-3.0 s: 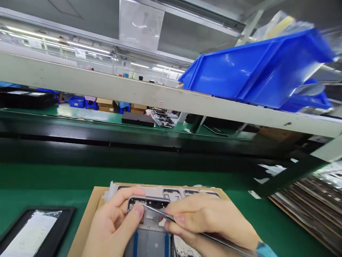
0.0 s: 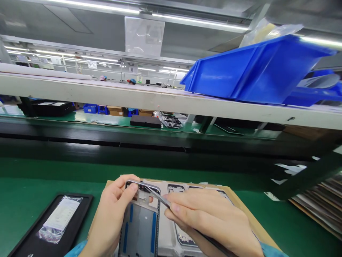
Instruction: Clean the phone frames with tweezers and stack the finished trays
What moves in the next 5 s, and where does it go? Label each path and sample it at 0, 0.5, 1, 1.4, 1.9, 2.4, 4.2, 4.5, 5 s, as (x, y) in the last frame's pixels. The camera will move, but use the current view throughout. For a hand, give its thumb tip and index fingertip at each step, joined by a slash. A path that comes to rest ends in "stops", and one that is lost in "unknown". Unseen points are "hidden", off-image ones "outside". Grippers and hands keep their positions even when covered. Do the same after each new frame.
metal tweezers: (182, 216) (179, 220) (173, 217) (173, 216) (173, 218) (185, 226) hidden hidden (183, 222)
phone frame with blue strips: (141, 225) (143, 233) (142, 234) (142, 234) (142, 236) (142, 236) hidden hidden (146, 231)
left hand: (140, 180)/(142, 179) (146, 187)/(146, 181) (146, 186)/(146, 181) (147, 187)/(149, 182) stops
right hand: (175, 213)/(170, 216) (174, 214)/(171, 225) (173, 216)/(168, 230) (174, 215)/(172, 230) (170, 214)/(170, 229) (171, 208)/(170, 222) unknown

